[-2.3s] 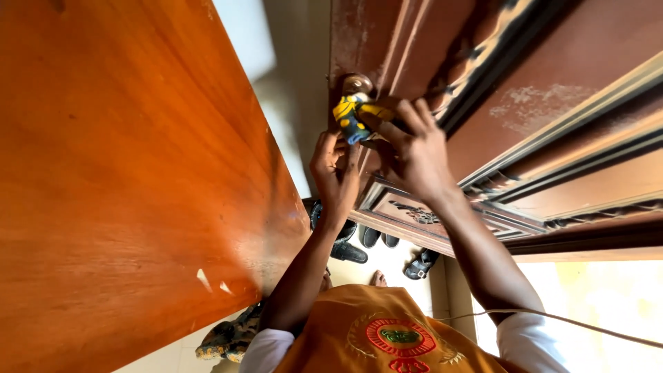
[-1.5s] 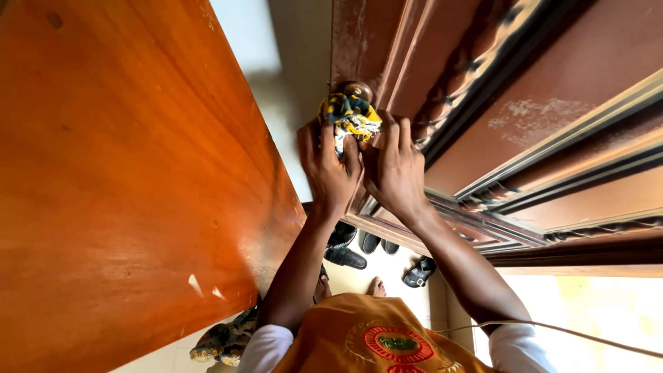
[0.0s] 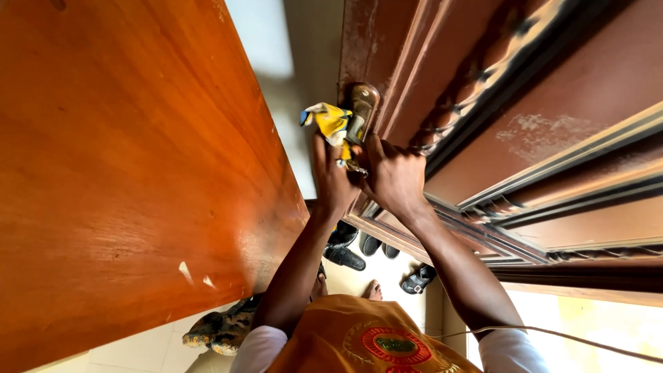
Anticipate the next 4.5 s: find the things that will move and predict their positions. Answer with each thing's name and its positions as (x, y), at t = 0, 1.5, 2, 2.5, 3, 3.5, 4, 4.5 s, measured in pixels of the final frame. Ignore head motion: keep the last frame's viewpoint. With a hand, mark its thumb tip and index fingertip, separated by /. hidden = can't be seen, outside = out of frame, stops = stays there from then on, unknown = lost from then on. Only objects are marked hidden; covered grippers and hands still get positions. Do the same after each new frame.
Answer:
yellow and dark blue patterned cloth: (334, 127) (352, 114) (351, 142) (333, 149) (351, 147) (348, 134) (354, 151) (372, 166)
left hand: (358, 159)/(332, 127) (357, 139)/(353, 97) (361, 153)/(345, 129) (344, 158)/(334, 143) (372, 170)/(350, 143) (362, 159)/(340, 126) (376, 163)/(357, 136) (376, 174)/(375, 156)
right hand: (355, 162)/(372, 145) (366, 158)/(379, 152) (366, 148)/(382, 150) (363, 151)/(380, 154) (361, 148)/(376, 145) (368, 144)/(383, 145) (367, 141)/(383, 143) (372, 140)/(386, 137)

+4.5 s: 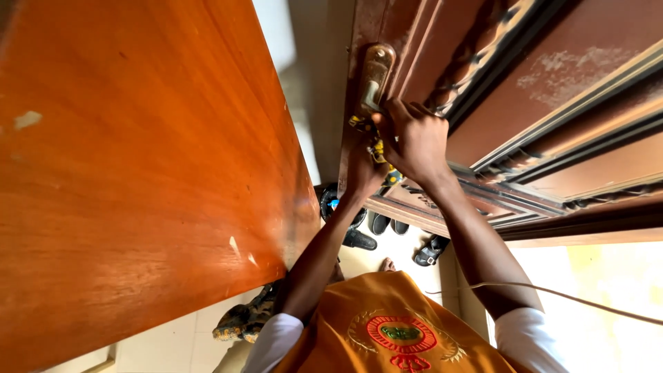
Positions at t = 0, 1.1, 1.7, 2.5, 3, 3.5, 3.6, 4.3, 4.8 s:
yellow and dark blue patterned cloth: (377, 147) (393, 128) (400, 115) (373, 112) (390, 112) (420, 120) (423, 122) (436, 148) (403, 154)
left hand: (382, 155)/(380, 136) (353, 123)/(366, 114) (365, 132)/(393, 126) (351, 130)/(359, 109) (419, 147)/(382, 114) (455, 171)/(402, 118) (458, 176)/(406, 121) (436, 169)/(422, 138) (410, 169)/(396, 148)
right hand: (376, 115)/(390, 113) (419, 125)/(418, 97) (429, 119)/(406, 74) (379, 158)/(368, 132) (395, 146)/(392, 130) (421, 148)/(418, 131) (425, 148)/(420, 131) (435, 161)/(437, 153) (411, 163)/(410, 164)

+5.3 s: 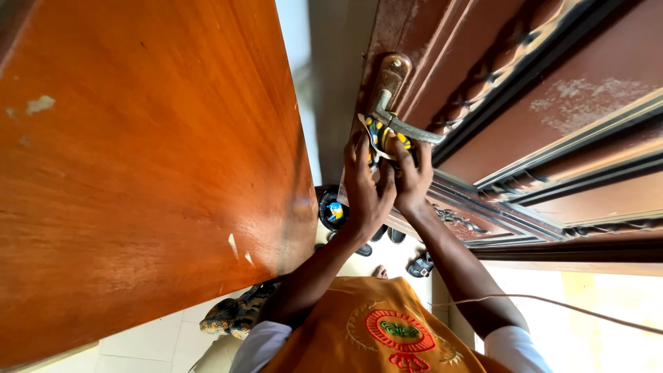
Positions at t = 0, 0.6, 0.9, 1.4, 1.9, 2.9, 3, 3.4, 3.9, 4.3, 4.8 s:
yellow and dark blue patterned cloth: (384, 141) (369, 130) (364, 130) (355, 135) (356, 147) (367, 139) (364, 142) (358, 154) (387, 141) (366, 160) (416, 149)
left hand: (388, 164)/(366, 131) (371, 157)/(358, 127) (361, 159)/(354, 130) (350, 155)/(340, 128) (348, 170)/(347, 144) (356, 163)/(355, 136) (356, 166)/(354, 139) (358, 169)/(353, 153) (377, 164)/(371, 135) (376, 178)/(363, 159) (400, 176)/(397, 142)
right hand: (393, 155)/(398, 138) (366, 151)/(366, 130) (358, 154)/(356, 134) (353, 162)/(346, 144) (357, 172)/(351, 151) (367, 165)/(360, 144) (366, 166)/(359, 145) (365, 176)/(356, 158) (375, 161)/(379, 140) (372, 180)/(367, 157) (401, 166)/(407, 146)

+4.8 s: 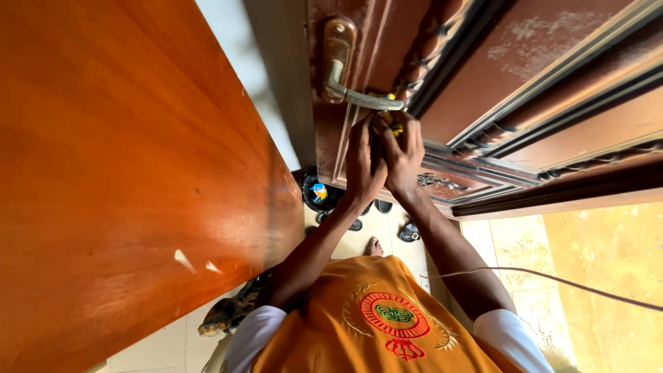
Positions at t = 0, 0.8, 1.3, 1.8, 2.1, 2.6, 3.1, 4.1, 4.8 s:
yellow and dark blue patterned cloth: (388, 118) (395, 98) (384, 117) (413, 105) (430, 84) (416, 100) (402, 123) (471, 96) (443, 114)
left hand: (376, 149)/(368, 114) (385, 143)/(375, 105) (388, 146)/(383, 120) (402, 143)/(400, 117) (417, 137)/(410, 98) (409, 144)/(403, 106) (404, 151)/(402, 130) (456, 145)/(464, 116) (428, 161)/(437, 140)
right hand: (376, 138)/(378, 117) (385, 132)/(386, 100) (386, 143)/(377, 119) (398, 133)/(402, 109) (412, 120)/(418, 97) (407, 136)/(407, 112) (403, 149)/(394, 123) (457, 135)/(461, 109) (434, 149)/(434, 126)

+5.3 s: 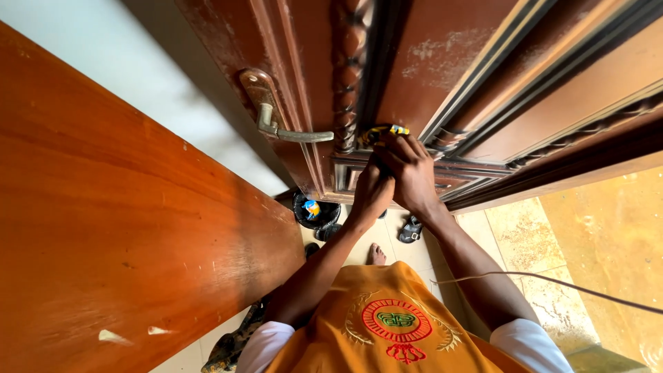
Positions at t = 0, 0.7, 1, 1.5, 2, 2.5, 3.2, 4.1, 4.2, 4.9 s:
yellow and dark blue patterned cloth: (383, 136) (425, 107) (421, 116) (407, 132) (395, 145) (433, 130) (433, 143) (406, 157) (410, 155) (404, 119)
left hand: (389, 169)/(390, 156) (422, 166)/(418, 120) (419, 167)/(410, 123) (402, 166)/(398, 132) (400, 168)/(399, 149) (433, 173)/(424, 144) (432, 184)/(415, 148) (408, 185)/(397, 169) (411, 185)/(400, 167) (411, 166)/(384, 124)
right hand: (383, 168)/(376, 147) (416, 147)/(416, 118) (412, 153)/(414, 132) (402, 161)/(400, 147) (402, 175)/(393, 158) (424, 168)/(424, 153) (427, 171)/(427, 157) (408, 183)/(406, 170) (410, 181)/(407, 168) (405, 156)/(404, 141)

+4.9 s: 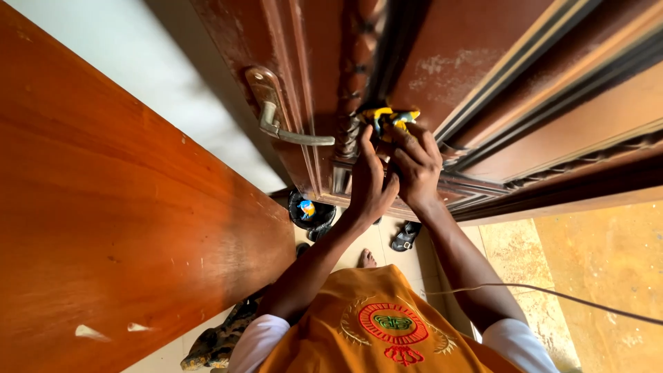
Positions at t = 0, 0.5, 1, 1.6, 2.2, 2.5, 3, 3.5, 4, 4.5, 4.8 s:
yellow and dark blue patterned cloth: (388, 121) (381, 138) (375, 151) (424, 137) (491, 125) (491, 132) (484, 144) (469, 151) (465, 157) (456, 165) (450, 167)
left hand: (394, 169)/(369, 125) (387, 171)/(373, 144) (380, 178)/(355, 150) (422, 186)/(404, 145) (463, 174)/(479, 117) (457, 175)/(489, 126) (456, 161)/(479, 137) (444, 168)/(455, 151) (440, 174)/(450, 159) (434, 176)/(440, 166) (436, 184)/(439, 171)
right hand: (387, 158)/(386, 143) (383, 170)/(381, 153) (379, 178)/(376, 161) (414, 175)/(416, 160) (465, 159)/(473, 143) (463, 157)/(481, 148) (456, 162)/(491, 152) (448, 165)/(489, 145) (448, 170)/(485, 151) (441, 178)/(473, 159) (440, 181)/(467, 163)

